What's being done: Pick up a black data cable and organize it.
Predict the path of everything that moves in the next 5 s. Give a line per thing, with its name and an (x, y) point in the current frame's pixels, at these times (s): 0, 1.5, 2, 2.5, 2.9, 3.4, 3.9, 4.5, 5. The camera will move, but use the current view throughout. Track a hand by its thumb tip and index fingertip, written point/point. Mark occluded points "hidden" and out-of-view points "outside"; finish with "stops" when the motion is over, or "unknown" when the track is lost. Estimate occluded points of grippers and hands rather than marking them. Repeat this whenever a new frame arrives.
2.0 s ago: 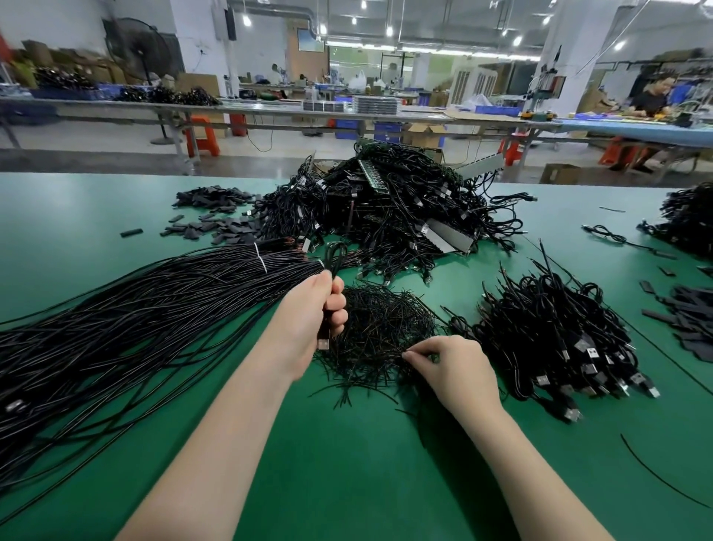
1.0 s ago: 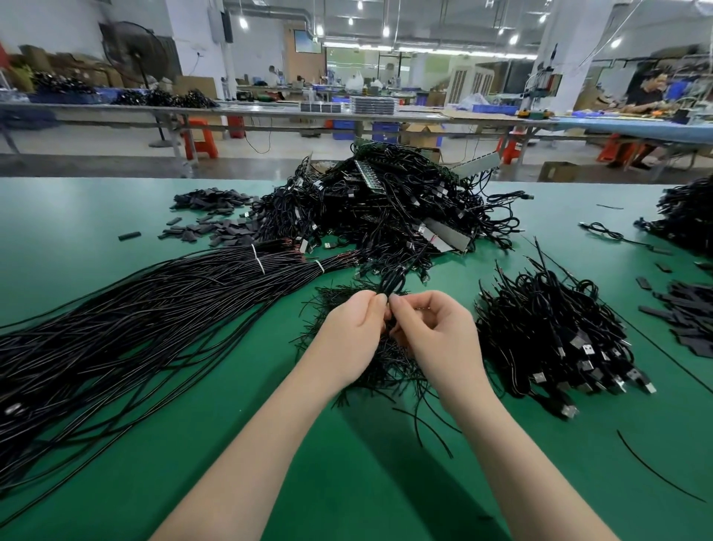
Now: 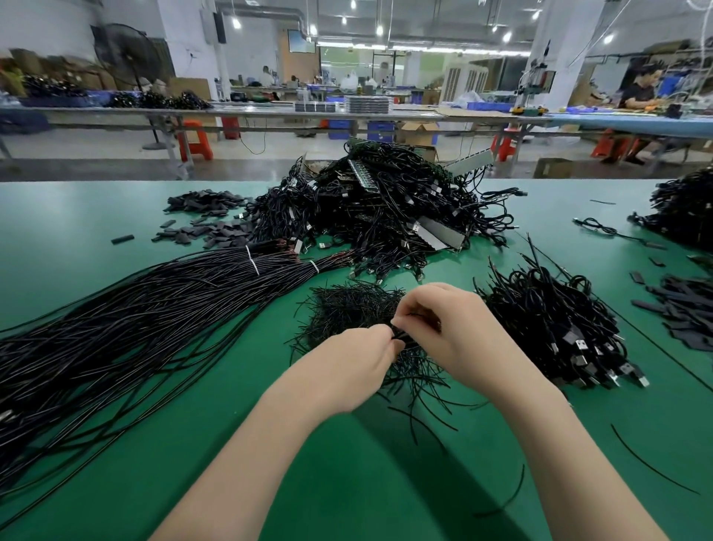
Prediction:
black USB data cable: (397, 332) (392, 294) (383, 303) (377, 315) (388, 305) (366, 331) (377, 302) (352, 316) (374, 294)
black twist tie: (393, 327) (388, 303) (381, 310) (382, 302) (382, 322) (371, 315) (384, 312) (364, 314) (374, 317)
left hand: (399, 338)/(380, 360) (378, 291)/(372, 314) (374, 300)/(374, 325) (364, 280)/(382, 284) (383, 313)/(387, 301) (372, 311)/(376, 319) (382, 298)/(393, 289) (362, 304)/(364, 290) (378, 301)/(376, 301)
right hand: (396, 316)/(399, 319) (388, 305)/(381, 312) (385, 313)/(382, 322) (398, 311)/(390, 314) (373, 334)/(382, 337) (390, 314)/(386, 319) (378, 310)/(385, 318) (385, 306)/(373, 319) (375, 320)/(386, 330)

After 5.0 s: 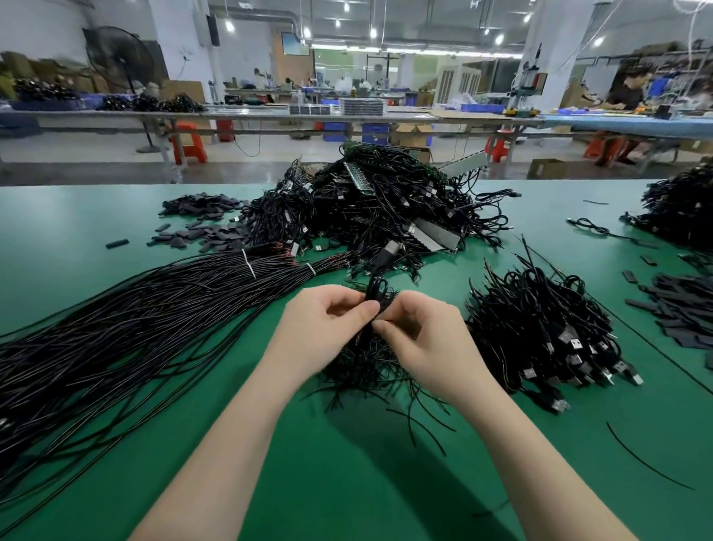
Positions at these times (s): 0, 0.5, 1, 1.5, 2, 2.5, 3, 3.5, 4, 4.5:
black USB data cable: (373, 296) (358, 321) (386, 304) (478, 263) hidden hidden hidden hidden hidden hidden
black USB data cable: hidden hidden hidden hidden hidden (199, 331) (158, 232) (208, 254) (338, 152) (329, 284)
black twist tie: (373, 318) (365, 314) (392, 302) hidden hidden hidden hidden hidden hidden hidden
left hand: (377, 302)/(375, 303) (363, 307)/(366, 307) (388, 295)/(390, 323) (376, 293)/(392, 294) (219, 322)/(212, 307) (195, 323)/(190, 328) (137, 217)/(137, 222) (211, 247)/(202, 233) (150, 296)/(172, 302) (226, 179)/(237, 194)
right hand: (374, 321)/(386, 331) (387, 303)/(381, 323) (403, 302)/(402, 305) (470, 244)/(456, 249) (548, 265)/(563, 242) (338, 413)/(328, 395) (349, 397)/(339, 382) (231, 296)/(260, 233) outside/(517, 39) (481, 391)/(496, 419)

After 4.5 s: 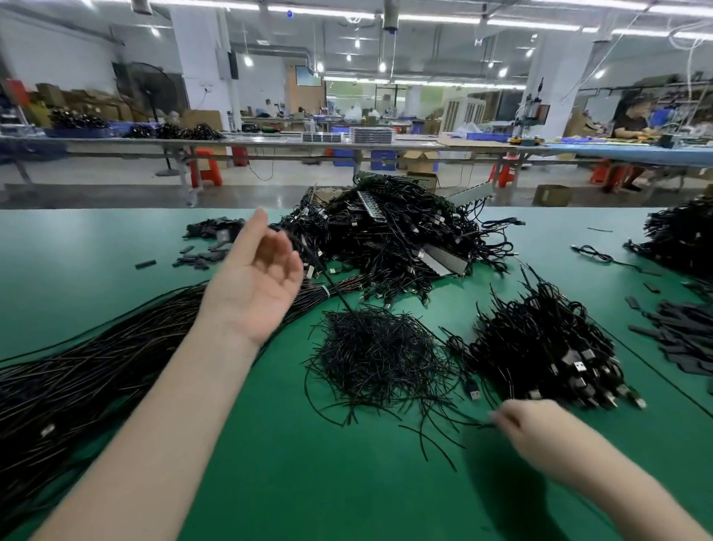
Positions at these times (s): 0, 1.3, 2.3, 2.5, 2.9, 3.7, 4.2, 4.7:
black USB data cable: (348, 307) (331, 329) (396, 322) (373, 293) (352, 298) (369, 304) (354, 310) (375, 312)
left hand: (264, 215)/(272, 228) (335, 238)/(355, 271) (400, 326)/(405, 370) (384, 278)/(406, 275) (347, 265)/(389, 268) (375, 294)/(400, 305) (353, 259)/(372, 272) (386, 277)/(393, 301)
right hand: (487, 411)/(502, 438) (332, 357)/(338, 399) (423, 299)/(437, 339) (393, 303)/(359, 304) (369, 323)/(353, 342) (404, 298)/(380, 306) (367, 327)/(363, 362) (358, 327)/(367, 332)

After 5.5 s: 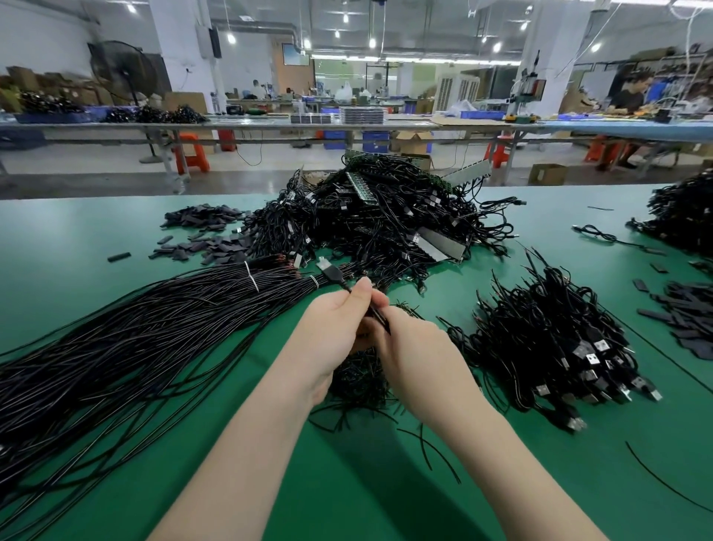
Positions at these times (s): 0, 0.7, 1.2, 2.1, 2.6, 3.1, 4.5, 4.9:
black USB data cable: (373, 310) (397, 382) (358, 323) (303, 294) (322, 291) (377, 314) (377, 290) (385, 292)
black twist tie: hidden hidden hidden (395, 369) (432, 319) (379, 307) (382, 296) (388, 298)
left hand: (370, 279)/(394, 304) (406, 384)/(400, 379) (349, 323)/(349, 340) (294, 261)/(314, 273) (321, 275)/(339, 288) (383, 312)/(385, 329) (376, 288)/(392, 314) (385, 290)/(392, 299)
right hand: (364, 315)/(363, 308) (391, 373)/(415, 397) (410, 315)/(396, 345) (393, 360)/(397, 361) (440, 302)/(441, 304) (385, 307)/(386, 301) (386, 295)/(387, 301) (393, 305)/(392, 299)

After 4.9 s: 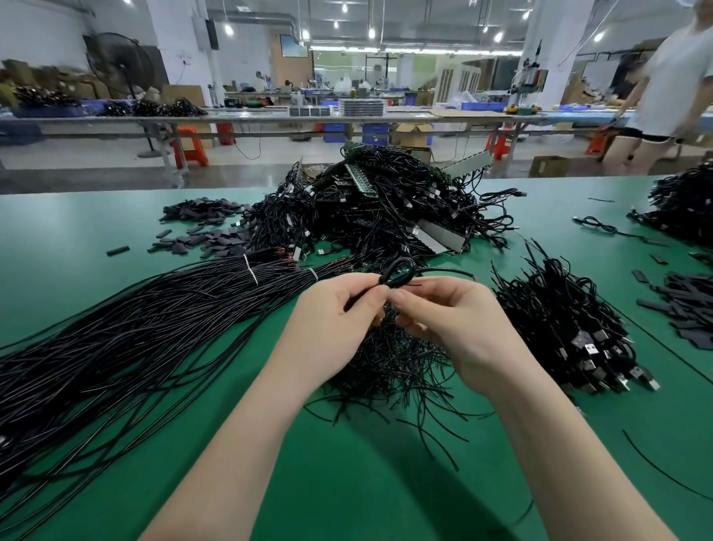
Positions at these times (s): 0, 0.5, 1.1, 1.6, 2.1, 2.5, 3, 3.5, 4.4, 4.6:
black USB data cable: (384, 283) (382, 284) (376, 298) (351, 326) (375, 279) (363, 305) (378, 290) (337, 321) (361, 305) (385, 278)
black twist tie: (388, 290) (387, 293) (380, 302) (370, 310) (374, 296) (369, 307) (382, 288) (360, 302) (369, 297) (381, 287)
left hand: (385, 282)/(391, 290) (378, 282)/(383, 275) (374, 289)/(386, 304) (371, 310)/(368, 321) (379, 281)/(380, 281) (364, 294)/(370, 292) (383, 277)/(384, 270) (360, 295)/(369, 284) (366, 284)/(367, 264) (371, 279)/(389, 262)
right hand: (392, 297)/(391, 291) (389, 290)/(387, 291) (386, 299)/(384, 309) (396, 315)/(390, 322) (372, 302)/(380, 308) (377, 308)/(379, 316) (378, 293)/(387, 300) (381, 304)/(377, 310) (392, 291)/(385, 299) (388, 283)/(389, 287)

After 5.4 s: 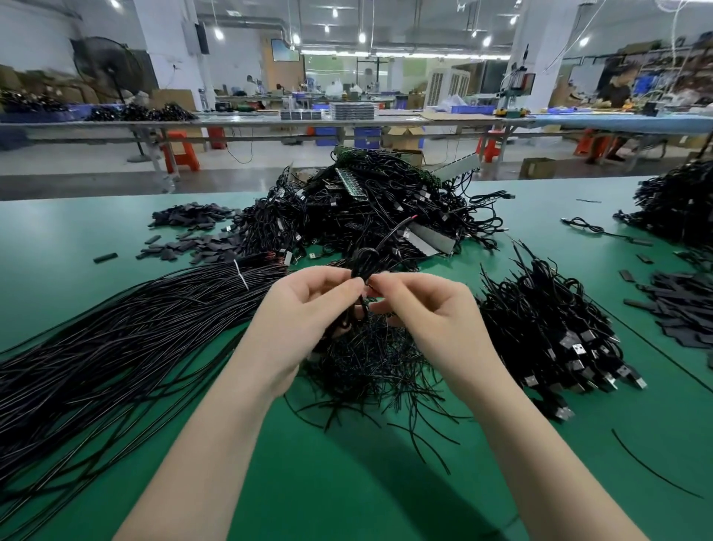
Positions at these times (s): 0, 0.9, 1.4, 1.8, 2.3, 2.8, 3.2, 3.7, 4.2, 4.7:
black USB data cable: (360, 288) (367, 290) (368, 283) (367, 271) (601, 214) hidden hidden hidden hidden hidden
black USB data cable: hidden hidden hidden hidden hidden hidden (232, 346) (179, 269) (247, 202) (267, 351)
left hand: (362, 278)/(368, 282) (373, 302)/(386, 282) (381, 293)/(378, 267) (363, 285)/(364, 231) (362, 310)/(359, 270) (307, 351)/(310, 336) (237, 345)/(229, 342) (181, 270)/(183, 274) (223, 221)/(232, 212) (140, 368)/(144, 380)
right hand: (379, 273)/(364, 274) (374, 290)/(364, 283) (374, 292)/(357, 270) (367, 287)/(354, 298) (592, 195)/(572, 202) (575, 251)/(557, 272) (367, 418)/(357, 404) (387, 391)/(376, 376) (273, 177)/(289, 189) (579, 277)/(606, 307)

